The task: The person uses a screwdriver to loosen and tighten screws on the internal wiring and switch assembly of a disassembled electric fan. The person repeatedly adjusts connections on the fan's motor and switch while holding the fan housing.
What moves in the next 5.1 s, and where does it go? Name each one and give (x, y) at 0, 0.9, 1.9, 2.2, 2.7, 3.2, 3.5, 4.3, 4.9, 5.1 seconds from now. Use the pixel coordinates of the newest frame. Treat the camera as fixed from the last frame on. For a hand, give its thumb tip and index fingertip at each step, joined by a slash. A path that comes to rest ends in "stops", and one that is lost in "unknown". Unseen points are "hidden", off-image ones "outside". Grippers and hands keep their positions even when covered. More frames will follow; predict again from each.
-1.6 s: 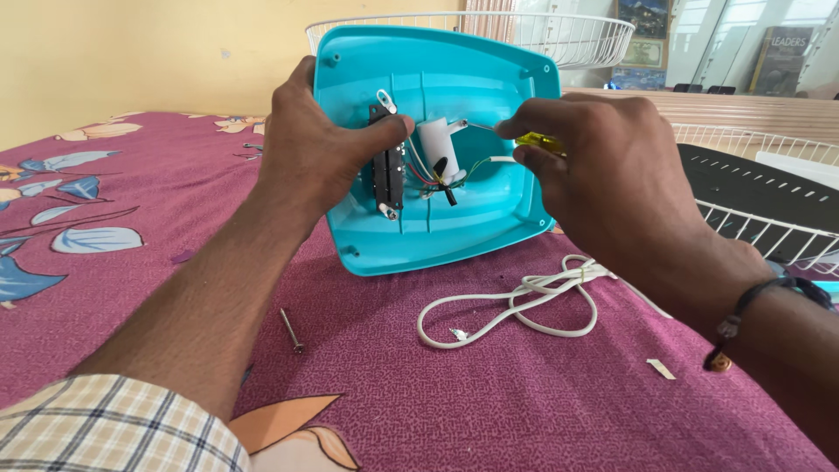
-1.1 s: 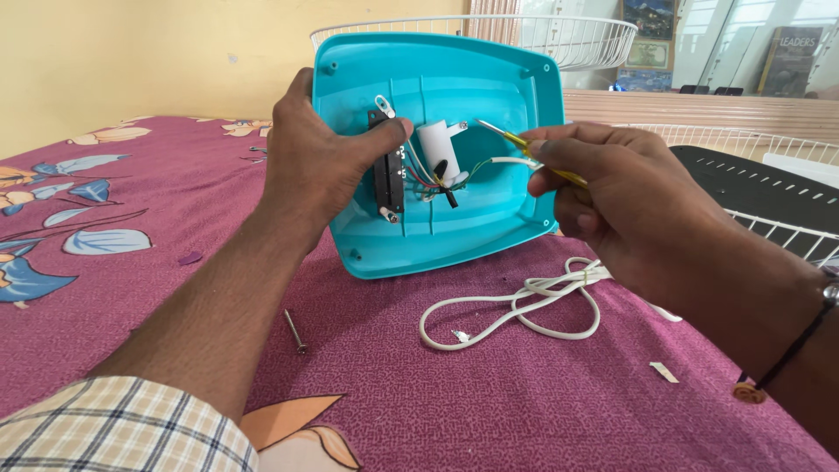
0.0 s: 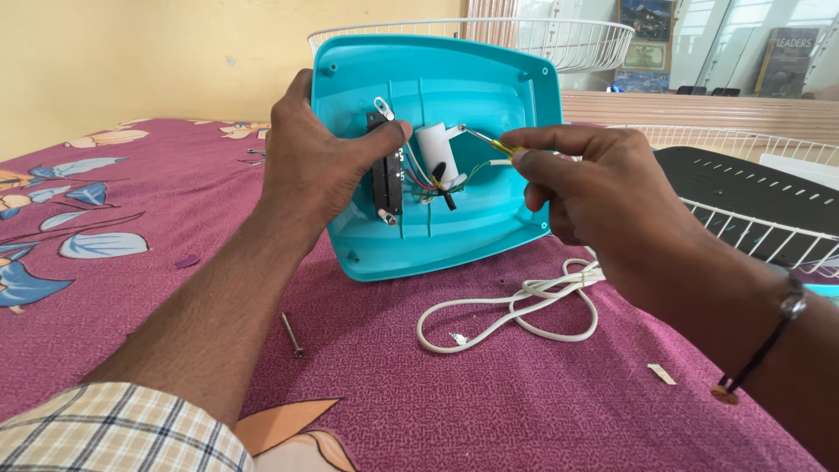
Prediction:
yellow screwdriver: (509, 149) (512, 142) (535, 170) (531, 171) (528, 173) (506, 145) (522, 145) (533, 170) (529, 172) (524, 175)
right hand: (527, 166)/(507, 150) (515, 152)/(497, 134) (539, 143)/(517, 155) (539, 150)/(518, 155) (524, 149)/(505, 151) (520, 157)/(517, 152) (513, 151)/(508, 138) (544, 152)/(534, 176) (534, 151)/(527, 173) (532, 154)/(517, 175)

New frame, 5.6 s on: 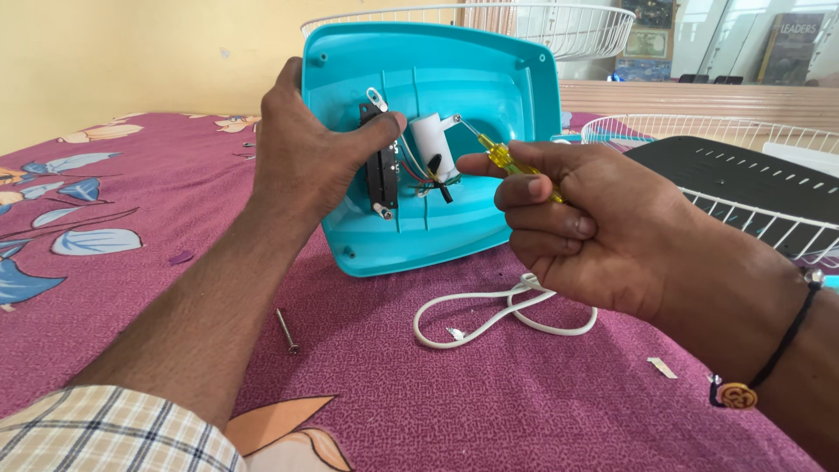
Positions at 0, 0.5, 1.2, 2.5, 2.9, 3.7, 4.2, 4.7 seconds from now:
yellow screwdriver: (511, 164) (520, 152) (518, 146) (527, 159) (521, 140) (531, 133) (523, 144) (520, 148)
right hand: (518, 141)/(472, 162) (529, 141)/(502, 140) (520, 165)/(501, 137) (539, 143)/(537, 169) (543, 141)/(524, 153) (533, 143)/(513, 125) (519, 162)/(504, 143) (526, 171)/(518, 152)

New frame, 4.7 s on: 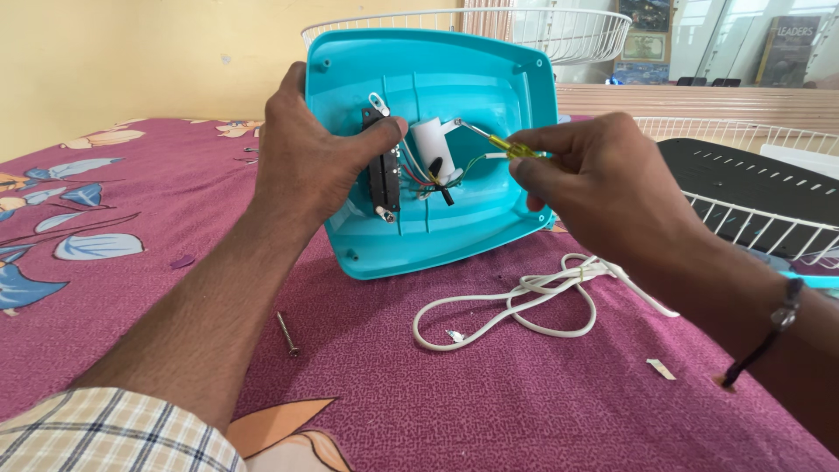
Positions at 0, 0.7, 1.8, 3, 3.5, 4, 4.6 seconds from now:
yellow screwdriver: (519, 151) (534, 137) (512, 147) (506, 148) (493, 131) (512, 143) (530, 164)
left hand: (401, 131)/(352, 84) (403, 130)/(352, 83) (399, 129)/(348, 84) (413, 115)/(259, 3) (400, 131)/(345, 98) (406, 129)/(349, 100) (403, 124)/(352, 107)
right hand: (526, 174)/(517, 155) (544, 153)/(532, 135) (521, 153)/(511, 150) (516, 135)/(502, 151) (506, 137)/(502, 127) (511, 153)/(499, 140) (543, 151)/(521, 166)

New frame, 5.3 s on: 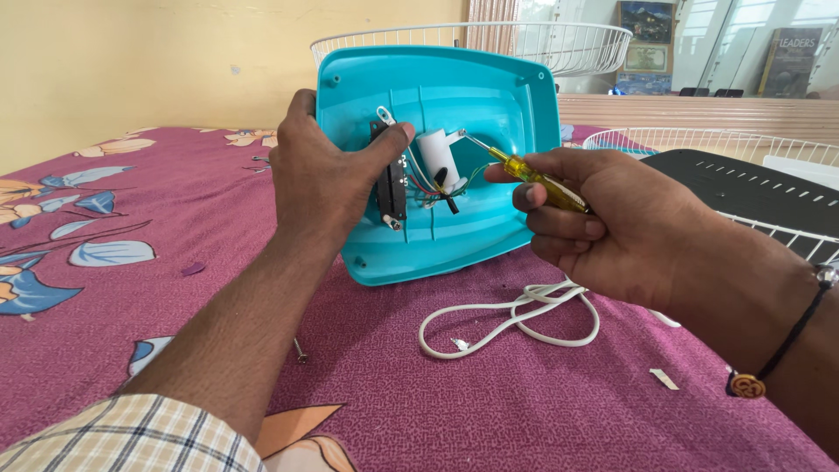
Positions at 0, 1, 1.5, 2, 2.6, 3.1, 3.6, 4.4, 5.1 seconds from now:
yellow screwdriver: (530, 176) (516, 167) (506, 146) (557, 137) (532, 166) (531, 166) (525, 160) (536, 130) (534, 166)
right hand: (541, 159)/(498, 180) (530, 154)/(491, 171) (527, 165)/(514, 146) (560, 140)/(549, 142) (550, 159)/(508, 174) (551, 157)/(508, 174) (550, 149)/(549, 162) (554, 154)/(550, 122) (549, 152)/(542, 170)

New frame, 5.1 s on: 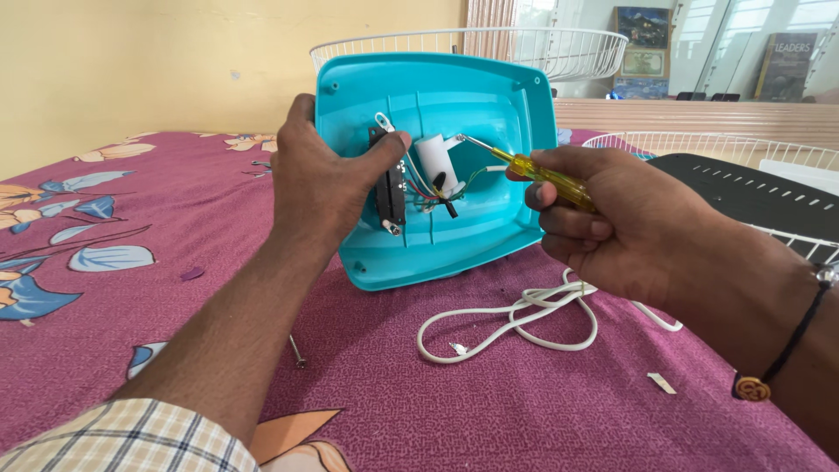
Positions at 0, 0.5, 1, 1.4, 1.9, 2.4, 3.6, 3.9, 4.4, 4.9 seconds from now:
yellow screwdriver: (532, 170) (529, 172) (530, 153) (540, 153) (550, 140) (529, 154) (543, 152) (561, 133) (546, 162) (537, 164)
left hand: (403, 142)/(354, 114) (401, 118)/(302, 71) (414, 144)/(345, 113) (413, 140)/(345, 113) (410, 144)/(369, 125) (396, 148)/(360, 128) (399, 148)/(359, 126) (402, 146)/(364, 129) (400, 117)/(318, 72) (399, 141)/(337, 103)
right hand: (547, 156)/(539, 174) (537, 154)/(532, 177) (515, 160)/(524, 148) (522, 168)/(522, 142) (559, 160)/(557, 141) (549, 150)/(539, 171) (538, 169)/(524, 140) (564, 155)/(556, 127) (564, 148)/(563, 165) (556, 154)/(546, 175)

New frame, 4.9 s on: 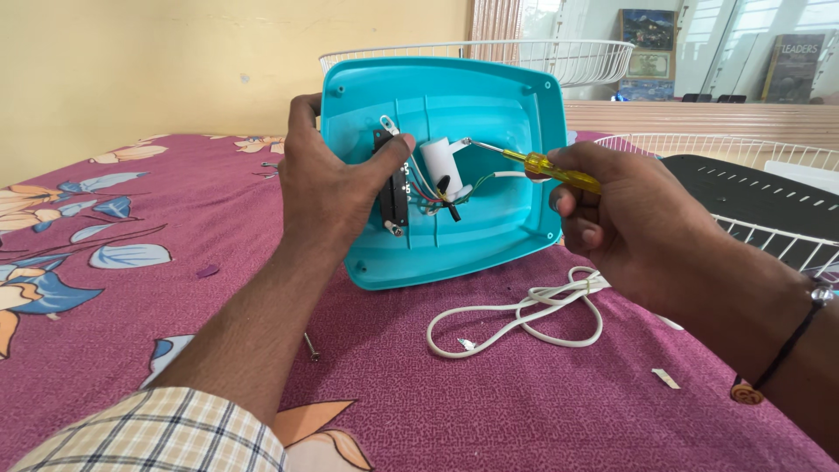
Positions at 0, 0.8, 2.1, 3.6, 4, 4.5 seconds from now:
right hand: (561, 155)/(551, 176) (551, 173)/(543, 147) (568, 156)/(564, 175) (570, 148)/(552, 172) (579, 146)/(564, 168) (555, 157)/(553, 156)

